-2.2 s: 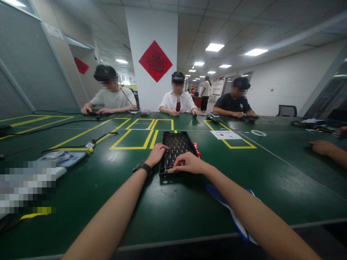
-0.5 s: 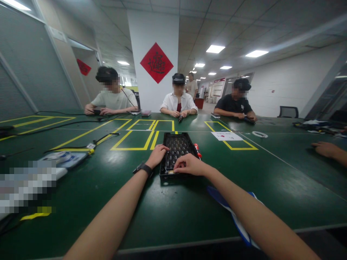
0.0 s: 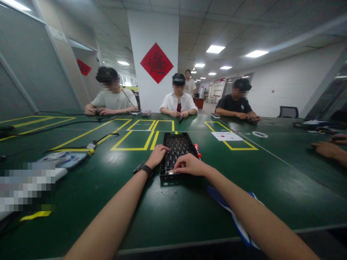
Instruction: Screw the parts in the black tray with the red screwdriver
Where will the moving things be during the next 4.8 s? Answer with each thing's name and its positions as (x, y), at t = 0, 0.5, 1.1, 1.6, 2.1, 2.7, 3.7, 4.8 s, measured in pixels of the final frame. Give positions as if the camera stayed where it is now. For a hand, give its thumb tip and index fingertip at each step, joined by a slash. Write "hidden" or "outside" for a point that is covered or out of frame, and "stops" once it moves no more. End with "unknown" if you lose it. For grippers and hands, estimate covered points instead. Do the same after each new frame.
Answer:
right hand: (176, 173)/(175, 171) (176, 173)/(175, 171) (176, 173)/(175, 171) (176, 173)/(176, 171) (176, 173)/(175, 171) (176, 173)/(176, 171) (176, 173)/(175, 171) (172, 153)/(173, 152)

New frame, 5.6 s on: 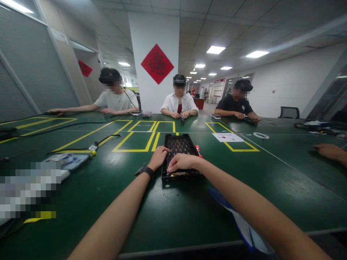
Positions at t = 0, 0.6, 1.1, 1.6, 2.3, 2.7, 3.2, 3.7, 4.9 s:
red and black screwdriver: (198, 150) (198, 150) (198, 150) (199, 142) (200, 136) (185, 132) (185, 135) (188, 139) (187, 135)
left hand: (165, 152)/(170, 152) (165, 152)/(170, 152) (165, 152)/(171, 153) (165, 152)/(170, 152) (166, 154)/(171, 152) (174, 152)/(175, 153) (178, 162)/(180, 165) (178, 163)/(180, 162) (180, 166)/(176, 164)
right hand: (170, 172)/(168, 172) (172, 170)/(169, 172) (172, 172)/(170, 172) (194, 151)/(195, 149) (199, 139)/(195, 143) (178, 147)/(178, 149) (181, 150)/(177, 149) (180, 152)/(177, 149) (180, 152)/(180, 148)

